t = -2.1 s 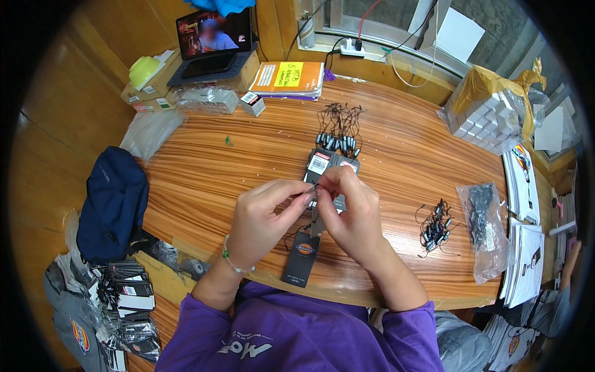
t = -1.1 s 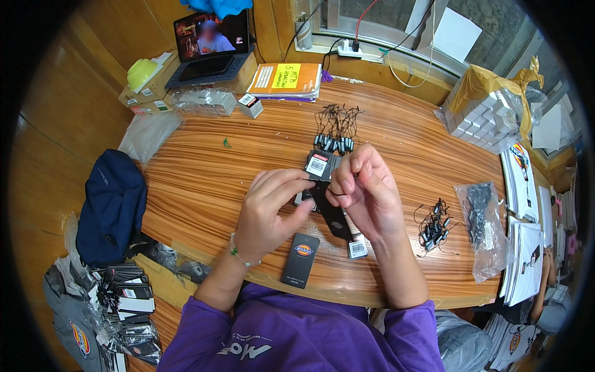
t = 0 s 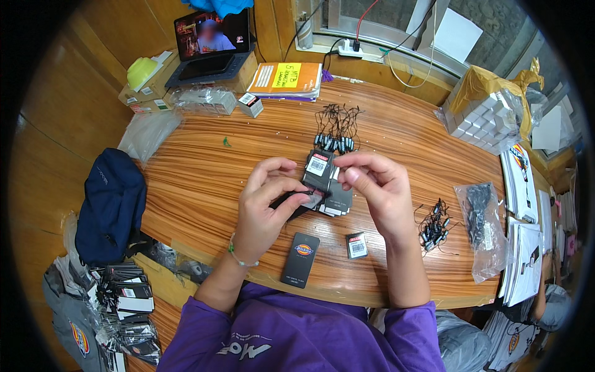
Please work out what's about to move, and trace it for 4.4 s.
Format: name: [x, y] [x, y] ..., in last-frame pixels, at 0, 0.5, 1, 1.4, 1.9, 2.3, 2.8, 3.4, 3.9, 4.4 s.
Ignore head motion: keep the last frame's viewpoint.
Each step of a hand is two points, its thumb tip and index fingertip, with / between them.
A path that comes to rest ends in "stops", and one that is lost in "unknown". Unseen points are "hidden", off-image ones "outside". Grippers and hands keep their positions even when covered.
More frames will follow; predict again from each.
black hang tag bundle with cord: [303, 201] [312, 206] [314, 209] [309, 209] [308, 219] [305, 217] [320, 201] [318, 195] [329, 189] [338, 184]
left hand: [308, 198]/[299, 191] [309, 201]/[306, 193] [305, 196]/[307, 193] [305, 197]/[307, 193] [306, 197]/[308, 196] [308, 207]/[311, 208] [312, 198]/[314, 187] [323, 191]/[317, 169] [335, 177]/[333, 161] [335, 178]/[328, 150]
right hand: [346, 174]/[339, 158] [325, 199]/[326, 179] [325, 199]/[328, 180] [322, 197]/[326, 180] [319, 201]/[323, 183] [314, 214]/[320, 192] [329, 186]/[319, 174] [363, 144]/[349, 152] [409, 78]/[403, 89] [349, 78]/[345, 86]

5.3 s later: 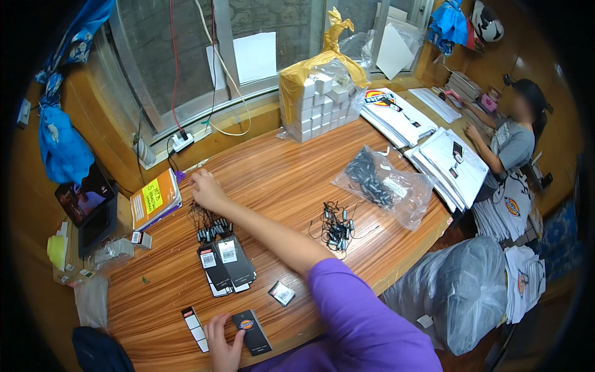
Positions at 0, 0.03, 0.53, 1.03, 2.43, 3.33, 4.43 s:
black Dickies hang tag: [252, 332] [252, 332] [252, 331] [252, 329] [270, 315] [272, 316] [259, 307]
small barcode tag: [282, 293] [282, 293] [283, 290] [284, 287] [259, 311] [264, 312] [250, 304]
black cord with seal: hidden hidden hidden hidden [351, 222] [367, 214] [243, 284]
left hand: [241, 334]/[222, 315] [242, 331]/[225, 312] [252, 325]/[239, 305] [249, 321]/[239, 307] [253, 310]/[247, 302] [260, 312]/[258, 305] [249, 297]/[250, 290]
right hand: [197, 191]/[195, 186] [197, 193]/[196, 188] [287, 289]/[283, 270] [292, 289]/[286, 273] [355, 216]/[360, 214] [367, 215]/[364, 202] [286, 258]/[281, 250]

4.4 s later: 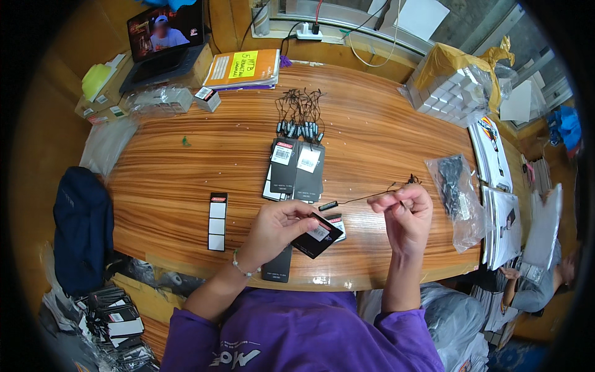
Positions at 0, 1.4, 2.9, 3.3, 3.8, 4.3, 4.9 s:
black Dickies hang tag: [316, 237] [305, 204] [305, 198] [286, 182] [311, 206] [299, 187] [315, 214]
small barcode tag: [318, 230] [307, 200] [312, 208] [309, 203] [305, 194] [299, 182] hidden
black cord with seal: [329, 206] hidden [324, 234] [302, 192] [323, 208] hidden hidden
left hand: [313, 221]/[317, 214] [304, 201]/[306, 191] [308, 210]/[314, 198] [306, 214]/[320, 207] [310, 214]/[311, 203] [248, 221]/[247, 206] [216, 209]/[213, 193]
right hand: [395, 207]/[398, 197] [318, 206]/[321, 188] [323, 202]/[328, 183] [326, 198]/[321, 191] [384, 157]/[378, 153] [387, 180]/[392, 152] [361, 210]/[364, 180]

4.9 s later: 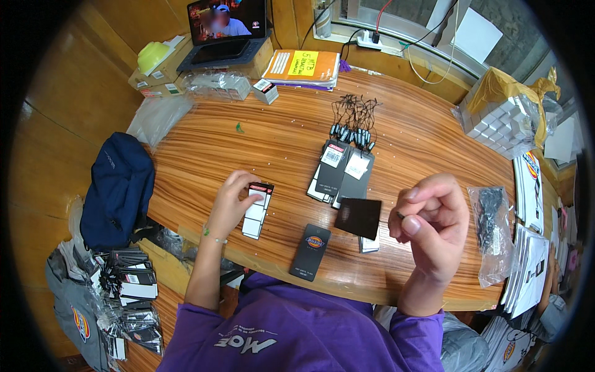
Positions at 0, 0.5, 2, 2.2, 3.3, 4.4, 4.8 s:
black Dickies hang tag: [358, 217] [329, 202] [329, 214] [321, 217] [344, 176] [328, 208] [308, 239]
black cord with seal: hidden hidden [359, 194] [354, 198] [335, 192] [321, 200] [313, 215]
long black and white label tag: [257, 210] [306, 209] [323, 242] [323, 247] [350, 192] hidden hidden
left hand: [259, 197]/[259, 181] [317, 198]/[317, 185] [324, 214]/[329, 209] [316, 202]/[317, 201] [324, 202]/[326, 189] [323, 207]/[325, 194] [318, 221]/[320, 210]
right hand: [401, 221]/[409, 192] [342, 202]/[345, 183] [412, 155]/[403, 156] [419, 153]/[409, 152] [383, 165]/[382, 159] [337, 202]/[344, 198] [322, 213]/[326, 201]

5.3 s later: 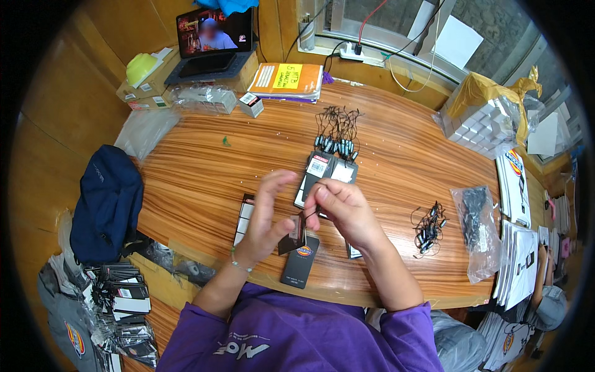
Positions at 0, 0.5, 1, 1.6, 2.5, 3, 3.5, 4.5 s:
black Dickies hang tag: [293, 235] [327, 234] [348, 190] [343, 181] stops
small barcode tag: [295, 229] [330, 221] [347, 174] [340, 169] stops
black cord with seal: [311, 210] [365, 180] [366, 135] [347, 148] hidden hidden hidden hidden
black Dickies hang tag: [300, 261] [300, 261] [300, 261] [300, 261] [300, 261] [302, 256] [321, 260] [328, 250]
small barcode tag: [353, 250] [353, 250] [353, 250] [353, 250] [354, 242] [359, 241] [321, 257] hidden
left hand: [300, 223]/[295, 178] [332, 217]/[340, 196] [343, 173]/[345, 158] [294, 212]/[291, 183] [295, 272]/[299, 228] [294, 262]/[295, 232] [301, 258]/[304, 247] [342, 260]/[350, 253]
right hand: [319, 188]/[308, 208] [387, 150]/[367, 167] [391, 84]/[379, 95] [350, 105]/[347, 114] [360, 247]/[361, 225] [361, 244]/[364, 235] [317, 262]/[323, 243] [429, 217]/[427, 213]

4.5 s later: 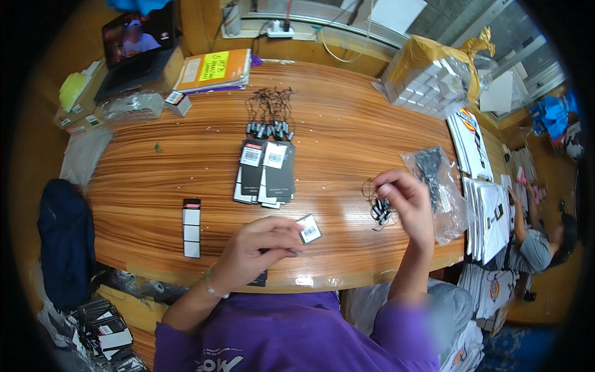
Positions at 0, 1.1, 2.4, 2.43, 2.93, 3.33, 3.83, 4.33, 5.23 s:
black Dickies hang tag: [267, 249] [262, 241] [237, 196] [237, 196] [237, 192] [241, 195] [238, 197] [240, 204] [242, 213]
small barcode tag: hidden [260, 237] [236, 190] [236, 190] [235, 185] [236, 184] [234, 190] [239, 196] [241, 207]
black cord with seal: [381, 203] [253, 205] [258, 214] [258, 214] [259, 210] [260, 217] [261, 216] [260, 217] [268, 178]
left hand: [293, 250]/[299, 243] [251, 229]/[256, 218] [233, 189]/[228, 180] [233, 189]/[229, 182] [234, 186]/[229, 182] [238, 189]/[235, 185] [232, 189]/[230, 183] [236, 195]/[233, 189] [242, 202]/[241, 185]
right hand: [379, 188]/[376, 184] [302, 161]/[288, 157] [249, 187]/[253, 181] [250, 187]/[253, 181] [248, 180]/[252, 175] [248, 184]/[249, 177] [247, 176]/[247, 162] [242, 189]/[243, 176] [305, 127]/[307, 115]

